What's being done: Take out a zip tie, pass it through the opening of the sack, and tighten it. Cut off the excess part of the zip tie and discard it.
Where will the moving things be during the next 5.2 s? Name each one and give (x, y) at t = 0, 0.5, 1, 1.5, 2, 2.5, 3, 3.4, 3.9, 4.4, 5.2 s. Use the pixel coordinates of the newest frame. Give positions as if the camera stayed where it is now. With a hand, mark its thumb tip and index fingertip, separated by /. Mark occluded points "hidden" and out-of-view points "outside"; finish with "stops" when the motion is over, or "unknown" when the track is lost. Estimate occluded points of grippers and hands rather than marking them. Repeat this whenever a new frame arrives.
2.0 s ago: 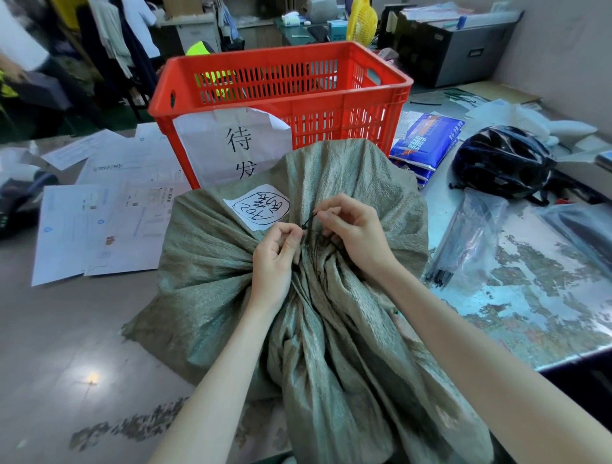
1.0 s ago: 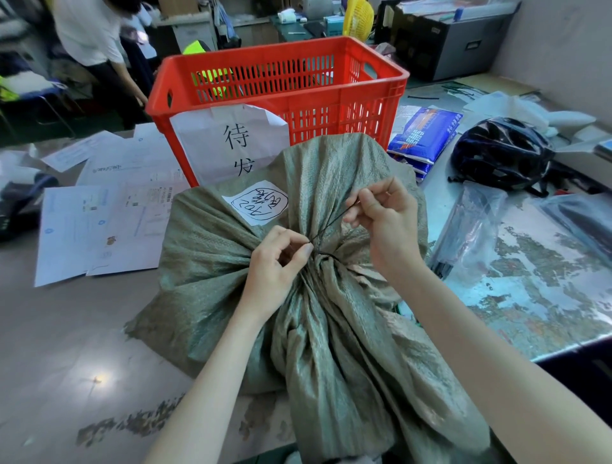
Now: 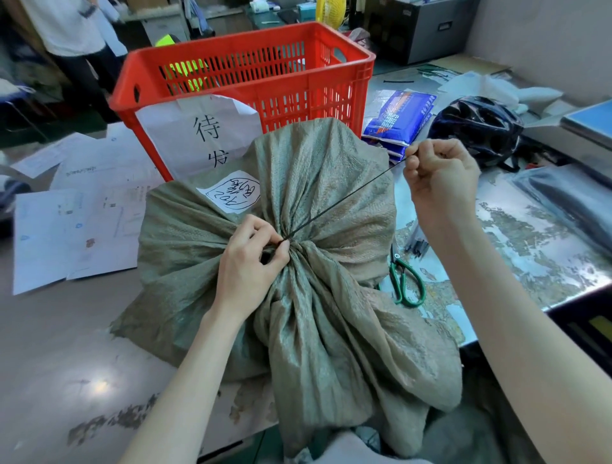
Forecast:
green woven sack: (292, 258) (290, 260) (288, 259) (285, 259) (284, 259) (251, 268) stops
black zip tie: (339, 201) (318, 183) (286, 181) (289, 162) (235, 168) (186, 222) (172, 245) (177, 259) (171, 273) stops
green-handled scissors: (404, 276) (404, 276) (404, 276) (394, 265) (418, 259) (398, 209) (292, 278) (285, 320) (270, 304) (255, 303) (259, 306)
left hand: (286, 240)/(276, 246) (282, 241)/(278, 243) (279, 241)/(278, 245) (278, 243)/(277, 246) (271, 239)/(269, 251) (250, 235)/(253, 248) (210, 243)/(220, 247) (200, 252)/(210, 256) (206, 264)/(215, 268) (208, 266)/(217, 274) (210, 265)/(217, 274)
right hand: (414, 146)/(429, 151) (397, 159)/(401, 156) (413, 253)/(413, 247) (396, 286)/(409, 270) (426, 279)/(431, 256) (383, 221)/(382, 203) (314, 240)/(273, 263) (299, 273)/(280, 317) (292, 260)/(258, 299) (279, 268)/(256, 293) (277, 280)/(264, 299)

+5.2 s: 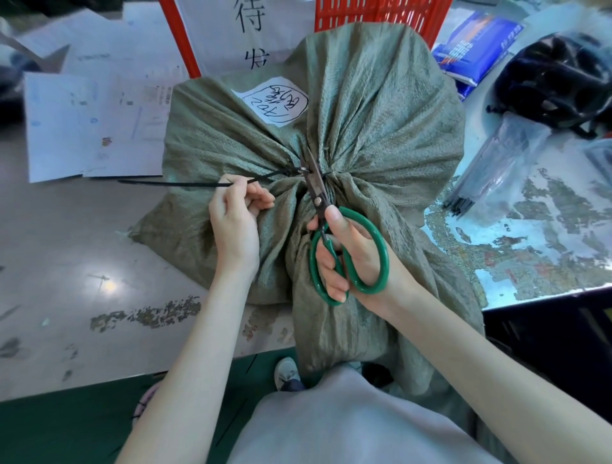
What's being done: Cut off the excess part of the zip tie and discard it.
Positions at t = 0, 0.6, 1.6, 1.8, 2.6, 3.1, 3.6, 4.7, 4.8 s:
black zip tie: (206, 184) (217, 186) (227, 182) (229, 182) (230, 185) (229, 187) (221, 182) (150, 252) (129, 269)
green-handled scissors: (333, 225) (363, 205) (493, 161) (485, 187) (469, 229) stops
left hand: (243, 181)/(252, 192) (241, 183)/(253, 195) (251, 180)/(265, 200) (252, 182)/(266, 201) (256, 180)/(281, 203) (252, 183)/(263, 207) (245, 181)/(262, 202) (77, 265)/(93, 286) (50, 291)/(63, 309)
right hand: (326, 207)/(304, 227) (342, 196)/(329, 209) (480, 160)/(483, 152) (473, 196)/(488, 180) (465, 206)/(469, 191) (393, 154)/(374, 152) (299, 205)/(290, 184) (242, 209)/(246, 223) (220, 217)/(227, 230)

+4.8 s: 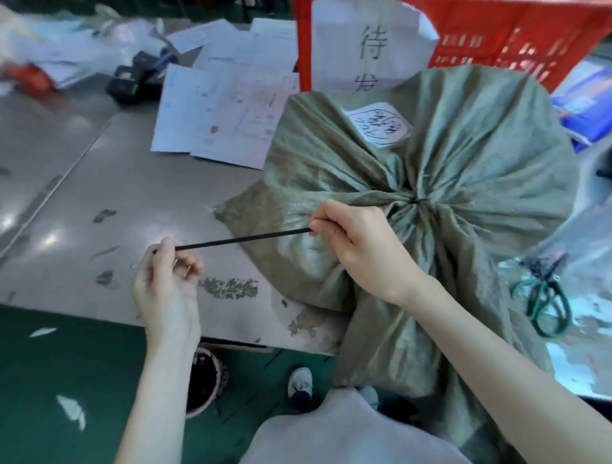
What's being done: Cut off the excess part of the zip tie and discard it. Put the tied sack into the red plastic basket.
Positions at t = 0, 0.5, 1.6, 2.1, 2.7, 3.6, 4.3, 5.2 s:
green woven sack: (416, 210) (416, 210) (416, 210) (416, 210) (416, 210) (406, 212) (412, 213) (546, 102)
black zip tie: (232, 240) (152, 305) (99, 395) (116, 383) hidden hidden hidden hidden
left hand: (168, 241)/(176, 258) (83, 338)/(97, 335) (98, 393)/(100, 388) (96, 381)/(100, 373) (166, 243)/(174, 229) (363, 229)/(351, 164) (352, 190)/(356, 191) unknown
right hand: (317, 217)/(319, 230) (217, 267)/(216, 272) (167, 306)/(163, 310) (180, 305)/(176, 310) (234, 240)/(226, 239) (465, 226)/(487, 156) (466, 217)/(471, 204) outside

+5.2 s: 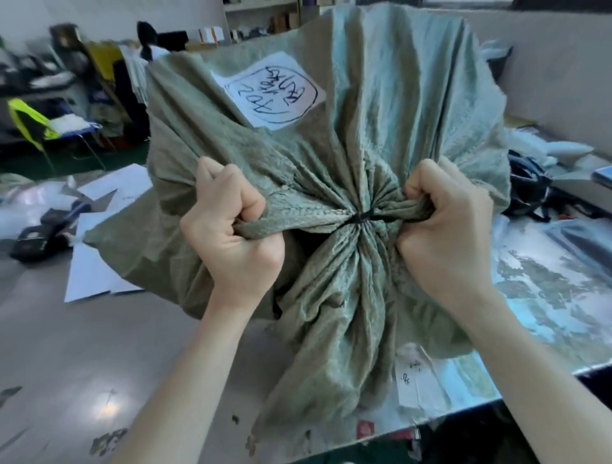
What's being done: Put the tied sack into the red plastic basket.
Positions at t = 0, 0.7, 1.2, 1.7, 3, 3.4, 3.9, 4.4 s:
green woven sack: (339, 201) (315, 29) outside (284, 52) (303, 132) (295, 118) (283, 85) (283, 90)
right hand: (424, 227)/(426, 207) (388, 103)/(392, 75) (351, 36)/(349, 12) (329, 50)/(325, 34) (347, 153)/(363, 147) (319, 186)/(319, 167) (301, 114)/(315, 90) (285, 125)/(283, 112)

